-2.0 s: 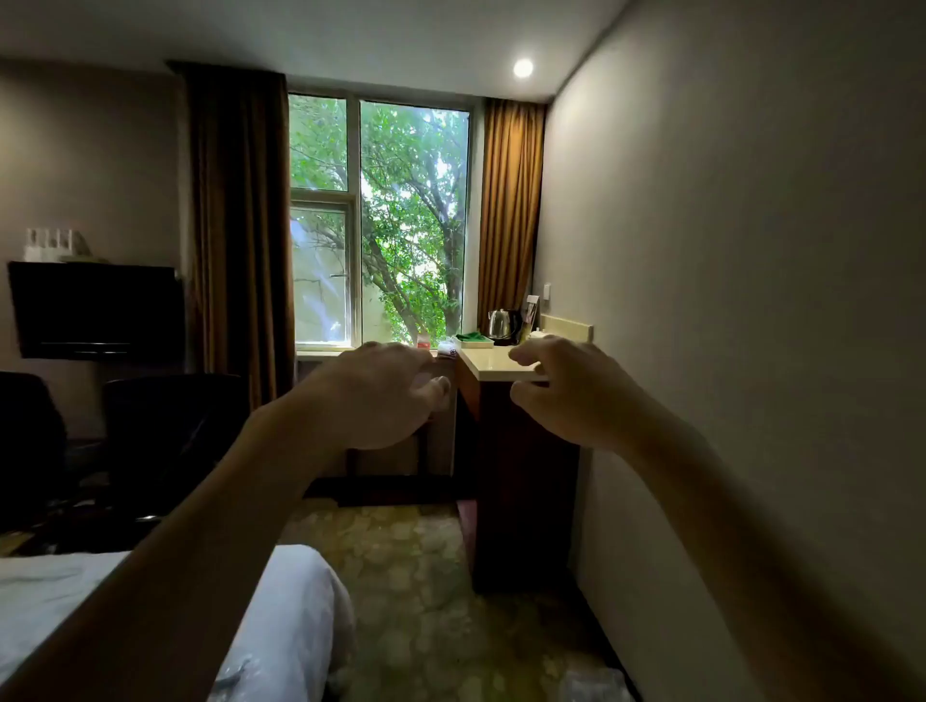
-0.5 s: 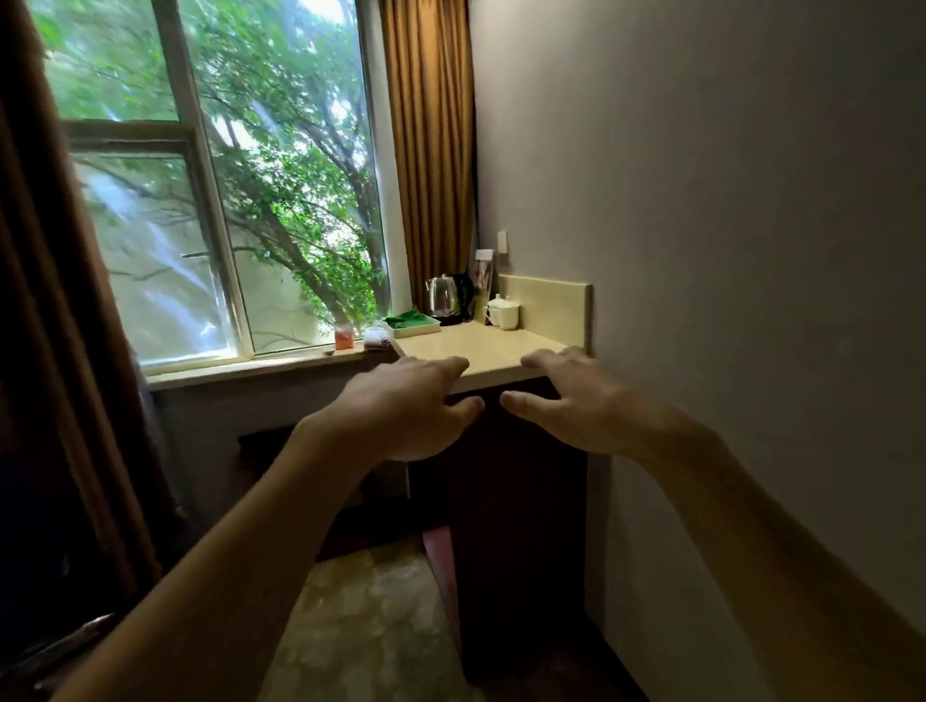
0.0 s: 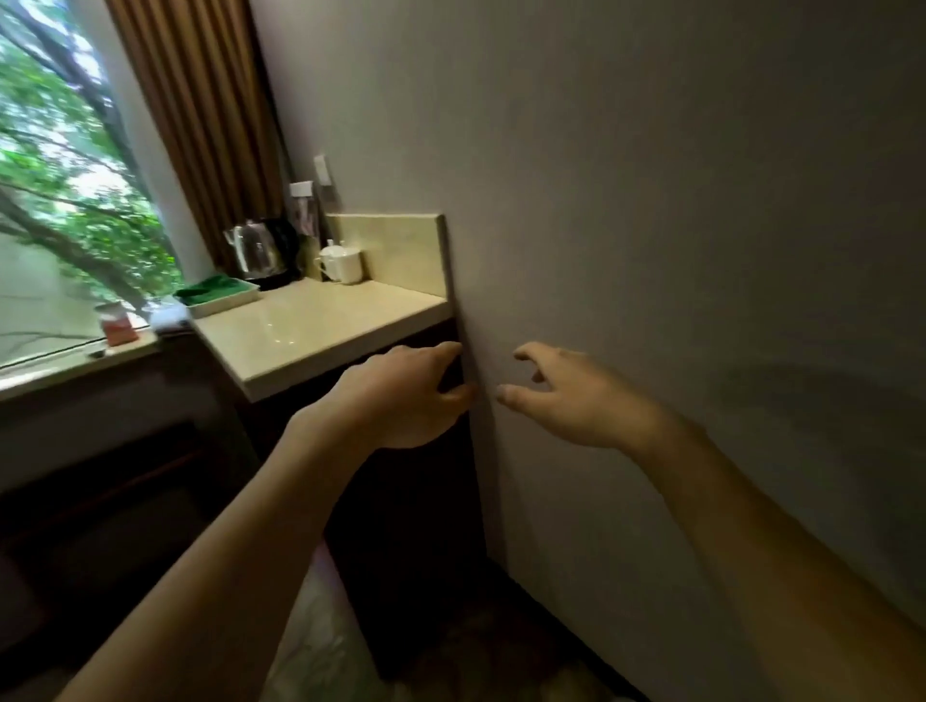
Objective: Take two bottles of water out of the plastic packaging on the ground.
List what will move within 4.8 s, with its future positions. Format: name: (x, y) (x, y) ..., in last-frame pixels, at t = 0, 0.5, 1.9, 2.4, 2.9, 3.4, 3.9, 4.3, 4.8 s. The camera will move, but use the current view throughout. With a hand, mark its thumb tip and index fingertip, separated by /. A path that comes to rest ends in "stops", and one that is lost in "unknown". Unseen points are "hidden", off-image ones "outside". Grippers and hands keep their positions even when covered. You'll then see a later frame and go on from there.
clear water bottle with white cap: hidden hidden outside outside outside outside outside outside (683, 649)
clear water bottle with white cap: hidden hidden outside outside outside outside outside outside (716, 659)
left hand: (483, 384)/(467, 336) (558, 434)/(558, 410) outside outside outside outside outside outside (704, 640)/(708, 642)
right hand: (492, 383)/(509, 343) (558, 422)/(583, 412) outside outside outside outside outside outside (726, 646)/(737, 649)

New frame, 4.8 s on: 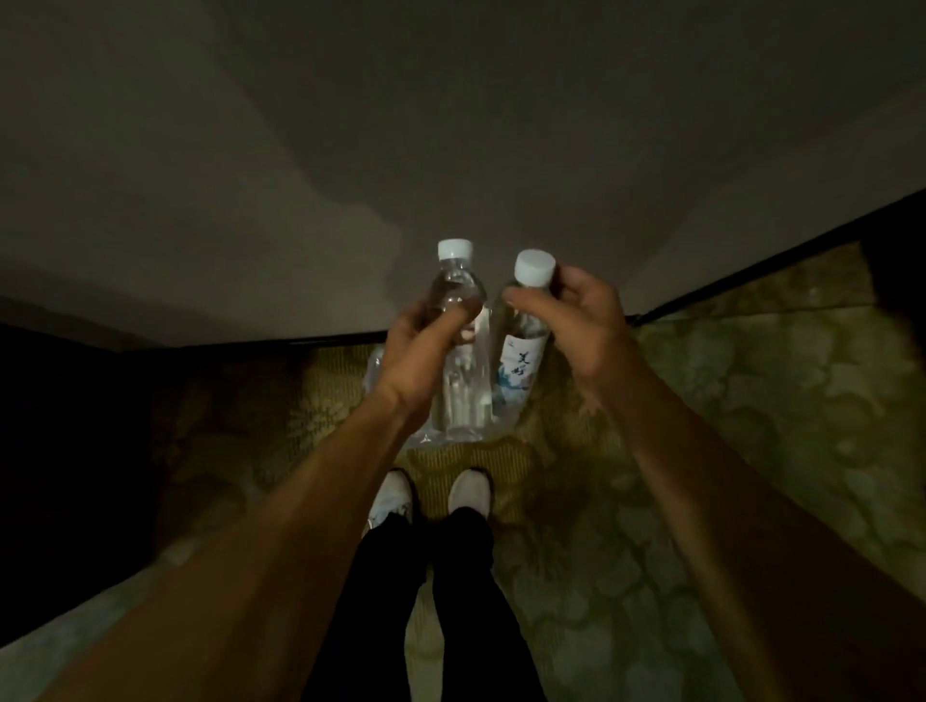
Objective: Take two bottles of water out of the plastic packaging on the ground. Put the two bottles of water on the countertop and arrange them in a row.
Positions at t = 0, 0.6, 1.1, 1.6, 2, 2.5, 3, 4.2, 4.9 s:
clear water bottle with white cap: (460, 347) (265, 668) hidden hidden hidden hidden hidden hidden hidden

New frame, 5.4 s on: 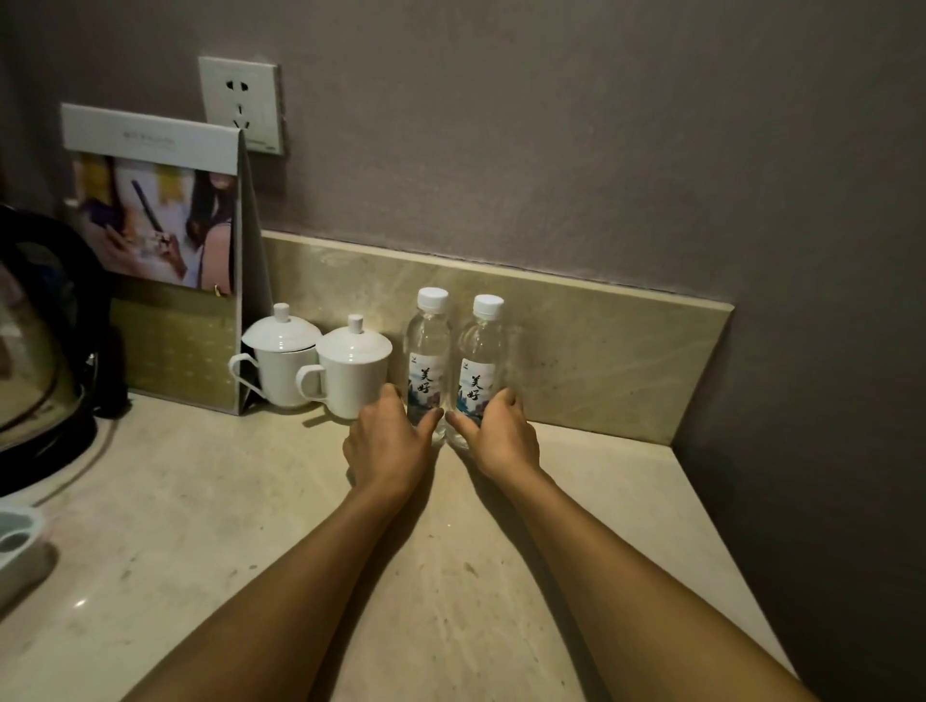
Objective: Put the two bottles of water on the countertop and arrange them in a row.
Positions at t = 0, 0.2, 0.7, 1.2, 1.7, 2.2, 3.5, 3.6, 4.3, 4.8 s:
clear water bottle with white cap: (427, 369) (426, 368) (420, 361) (416, 354) (417, 350) (417, 348) (415, 348) (416, 353) (416, 353) hidden
clear water bottle with white cap: (479, 373) (478, 373) (473, 366) (468, 360) (465, 357) (466, 357) (464, 358) (465, 360) (465, 360) hidden
left hand: (438, 405)/(404, 402) (439, 413)/(405, 412) (430, 404)/(399, 408) (423, 397)/(396, 400) (422, 393)/(396, 397) (419, 393)/(397, 396) (421, 397)/(393, 398) (430, 395)/(402, 395) (841, 512)/(829, 484) outside
right hand: (448, 409)/(494, 403) (449, 423)/(492, 406) (457, 414)/(486, 405) (449, 408)/(481, 399) (450, 403)/(479, 396) (450, 404)/(478, 395) (450, 420)/(481, 398) (481, 417)/(491, 400) outside outside

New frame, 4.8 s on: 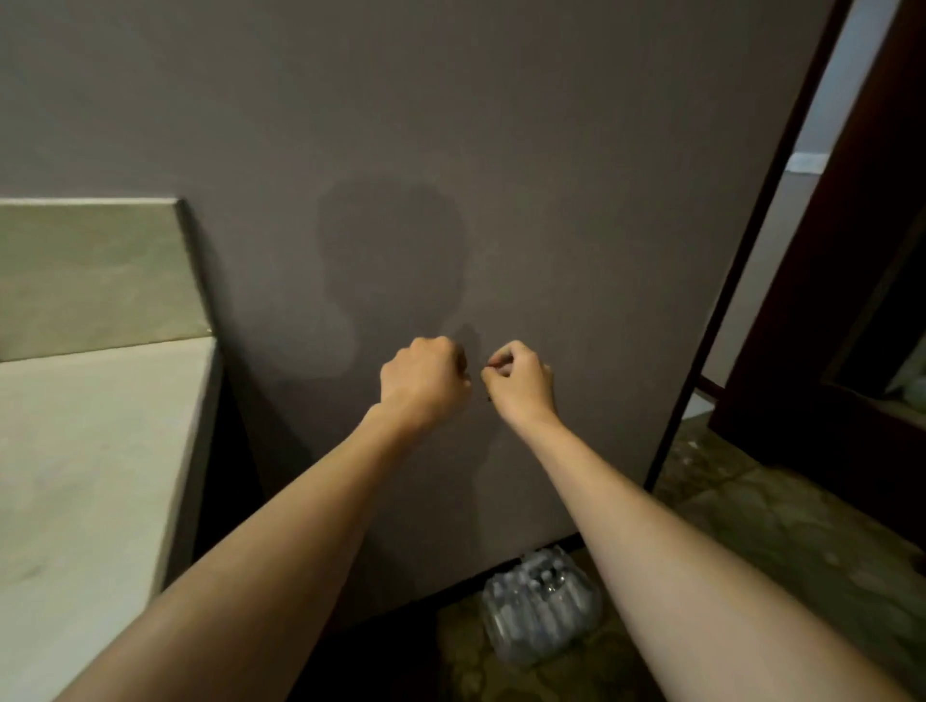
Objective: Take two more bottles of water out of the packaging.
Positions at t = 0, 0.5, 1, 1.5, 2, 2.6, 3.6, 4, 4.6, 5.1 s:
clear water bottle with white cap: hidden hidden hidden (549, 597) (549, 597) (549, 597) (544, 603) (548, 602) (549, 586) (548, 571)
clear water bottle with white cap: hidden hidden hidden (563, 589) (563, 589) (563, 589) (555, 590) (553, 582) (553, 573) (564, 566)
left hand: (461, 373)/(465, 366) (550, 455)/(542, 457) (552, 475)/(544, 480) (570, 515)/(567, 521) (569, 562)/(564, 566) (552, 581)/(547, 583) (541, 580)/(536, 588) (545, 583)/(538, 582) (554, 579)/(540, 575) (551, 561)/(538, 557)
right hand: (486, 370)/(486, 366) (565, 461)/(569, 465) (571, 486)/(577, 479) (591, 519)/(588, 518) (584, 561)/(580, 561) (554, 575)/(549, 576) (536, 565)/(537, 570) (536, 560)/(538, 560) (545, 564)/(550, 578) (558, 561)/(561, 572)

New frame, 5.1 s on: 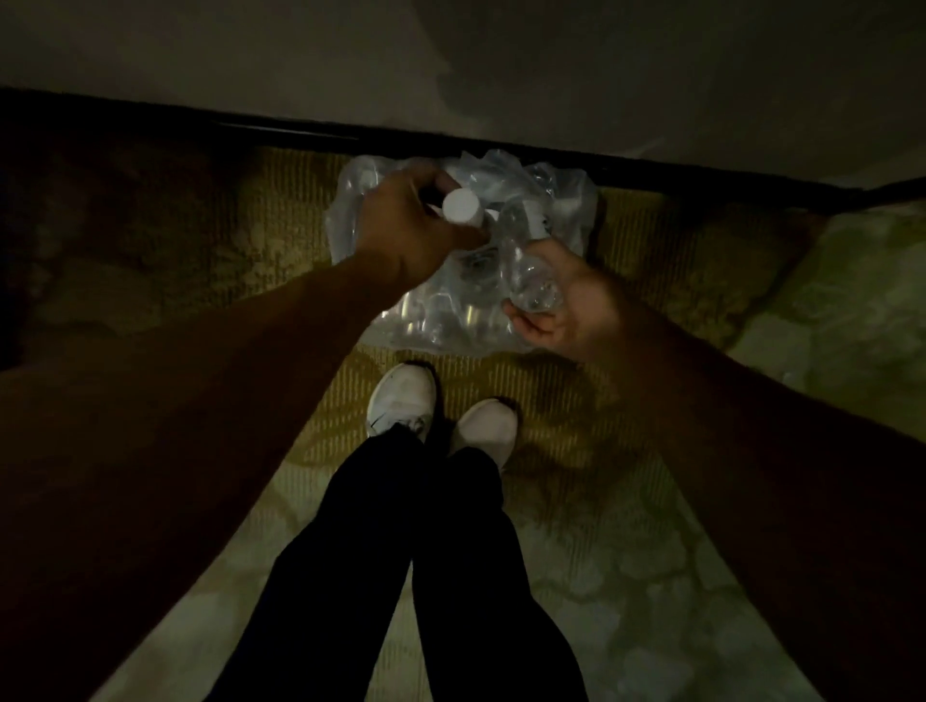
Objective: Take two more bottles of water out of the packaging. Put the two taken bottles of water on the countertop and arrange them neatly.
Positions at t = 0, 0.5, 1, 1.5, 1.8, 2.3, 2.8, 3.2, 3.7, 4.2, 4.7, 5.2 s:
clear water bottle with white cap: (466, 253) (479, 252) (448, 302) (408, 371) hidden hidden hidden hidden hidden hidden hidden hidden
clear water bottle with white cap: (528, 261) (548, 247) (545, 286) (580, 315) hidden hidden hidden hidden hidden hidden hidden hidden
left hand: (491, 233)/(457, 202) (490, 163)/(482, 142) (511, 233)/(440, 199) (442, 280)/(484, 346) unknown
right hand: (520, 242)/(513, 265) (540, 258)/(515, 265) (526, 347)/(488, 341) (560, 479)/(551, 397) unknown

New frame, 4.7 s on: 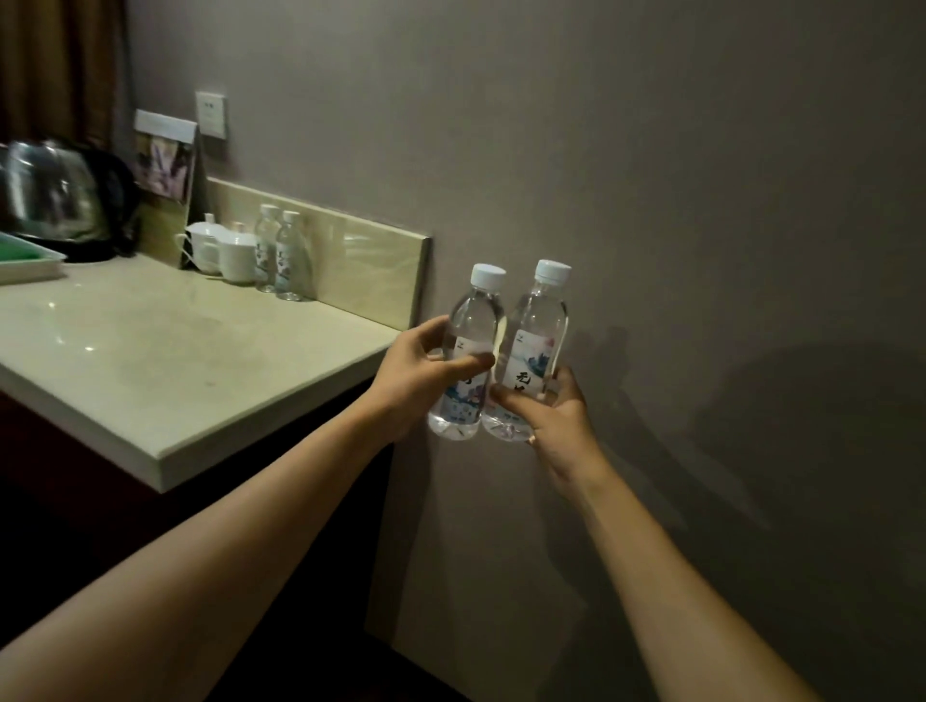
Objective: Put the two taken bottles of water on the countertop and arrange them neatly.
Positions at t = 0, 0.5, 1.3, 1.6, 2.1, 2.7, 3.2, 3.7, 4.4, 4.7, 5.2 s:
clear water bottle with white cap: (469, 353) (329, 320) (297, 278) (288, 270) (298, 275) (299, 272) (305, 268) (310, 265) (318, 266) stops
clear water bottle with white cap: (528, 352) (386, 320) (336, 289) (321, 281) (315, 278) (324, 279) (327, 273) (332, 271) stops
left hand: (489, 363)/(482, 335) (347, 321)/(338, 294) (306, 281)/(302, 263) (291, 274)/(292, 256) (293, 301)/(293, 285) (293, 299)/(282, 291) (296, 293)/(285, 291) (301, 291)/(292, 291) (302, 294)/(298, 294) stops
right hand: (491, 393)/(524, 364) (353, 353)/(382, 336) (309, 310)/(337, 295) (296, 300)/(324, 285) (292, 296)/(319, 287) (300, 304)/(326, 298) (308, 298)/(327, 295) (312, 294)/(334, 290) stops

